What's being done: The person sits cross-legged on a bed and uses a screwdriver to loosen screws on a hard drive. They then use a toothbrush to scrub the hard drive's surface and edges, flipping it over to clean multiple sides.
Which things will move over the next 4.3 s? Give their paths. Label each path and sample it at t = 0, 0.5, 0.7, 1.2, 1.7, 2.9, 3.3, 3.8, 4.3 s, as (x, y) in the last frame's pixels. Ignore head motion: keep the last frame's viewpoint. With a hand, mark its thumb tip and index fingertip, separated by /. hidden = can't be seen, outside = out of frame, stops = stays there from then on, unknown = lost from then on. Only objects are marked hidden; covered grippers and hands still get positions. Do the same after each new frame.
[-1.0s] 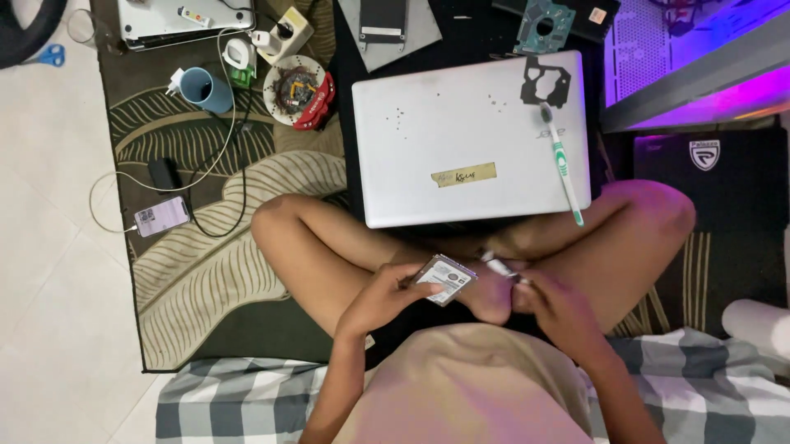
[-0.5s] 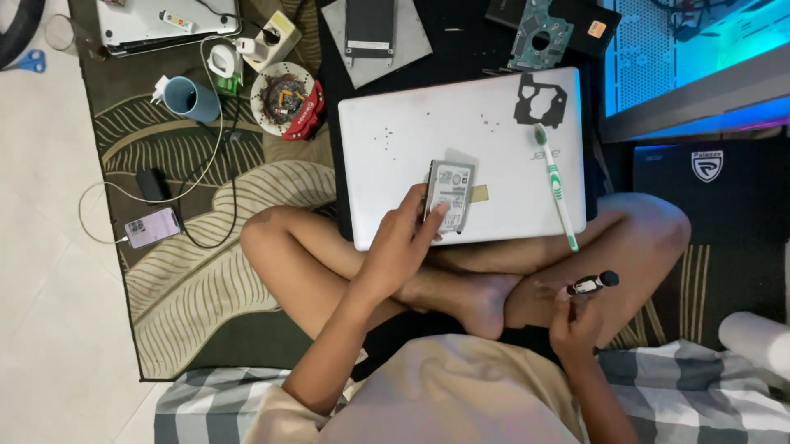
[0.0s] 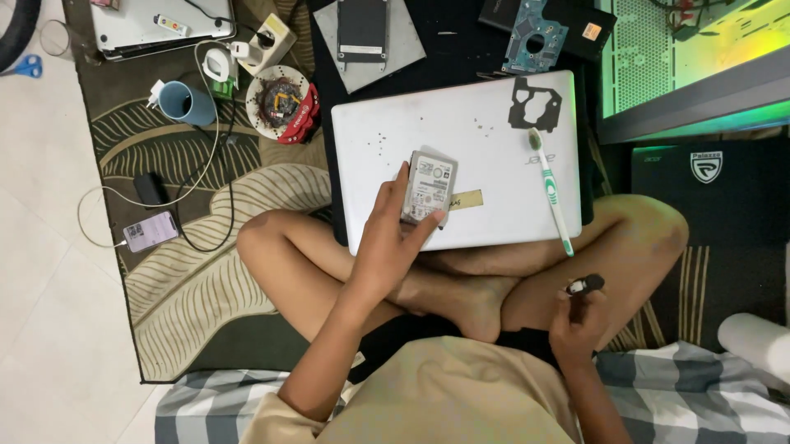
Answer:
2.5-inch hard drive: (430, 189) (436, 194) (442, 189) (449, 191) (449, 186) (449, 186) (449, 186) (450, 193) (460, 211)
black and white screwdriver: (583, 286) (592, 293) (595, 290) (598, 266) (541, 138) (546, 148) (506, 205) stops
green and white toothbrush: (551, 191) (551, 191) (551, 191) (551, 191) (551, 191) (551, 191) (551, 191) (551, 191) (581, 195)
left hand: (438, 212)/(403, 162) (450, 230)/(411, 166) (457, 227)/(416, 171) (455, 227)/(444, 193) (474, 233)/(463, 184) (472, 235)/(463, 189) (460, 233)/(453, 177) (457, 237)/(449, 164) (466, 268)/(456, 189)
right hand: (563, 295)/(572, 292) (551, 287)/(574, 274) (568, 290)/(649, 288) (556, 255)/(647, 262) (531, 144)/(606, 128) (530, 150)/(612, 120) (503, 220)/(519, 178) (541, 206)/(569, 192) (580, 222)/(593, 224)

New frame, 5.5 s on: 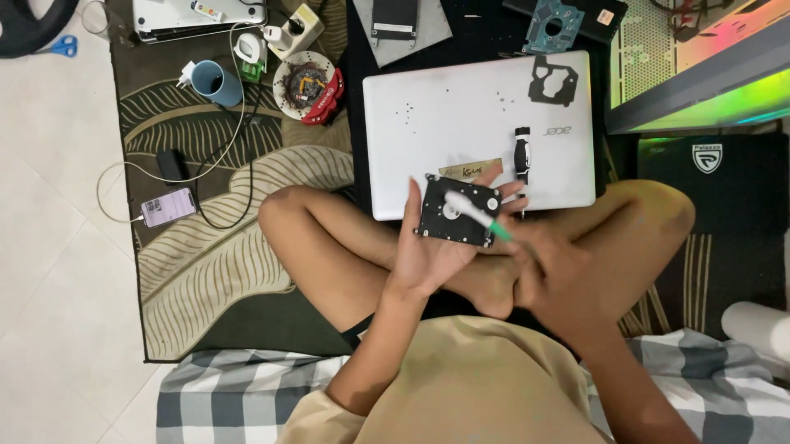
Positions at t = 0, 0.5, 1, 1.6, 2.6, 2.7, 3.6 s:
2.5-inch hard drive: (459, 211) (443, 204) (426, 193) (442, 195) (452, 227) (448, 223) (449, 216)
green and white toothbrush: (496, 228) (505, 226) (516, 228) (501, 230) (526, 229) (537, 223) (493, 225)
left hand: (411, 176)/(500, 167) (394, 181)/(447, 143) (378, 177)/(421, 159) (387, 183)/(428, 177) (461, 241)/(453, 199) (459, 232)/(455, 225) (373, 202)/(454, 171)
right hand: (523, 249)/(506, 219) (522, 246)/(517, 227) (523, 243)/(519, 224) (510, 248)/(510, 236) (535, 240)/(531, 218) (544, 234)/(543, 210) (516, 245)/(497, 235)

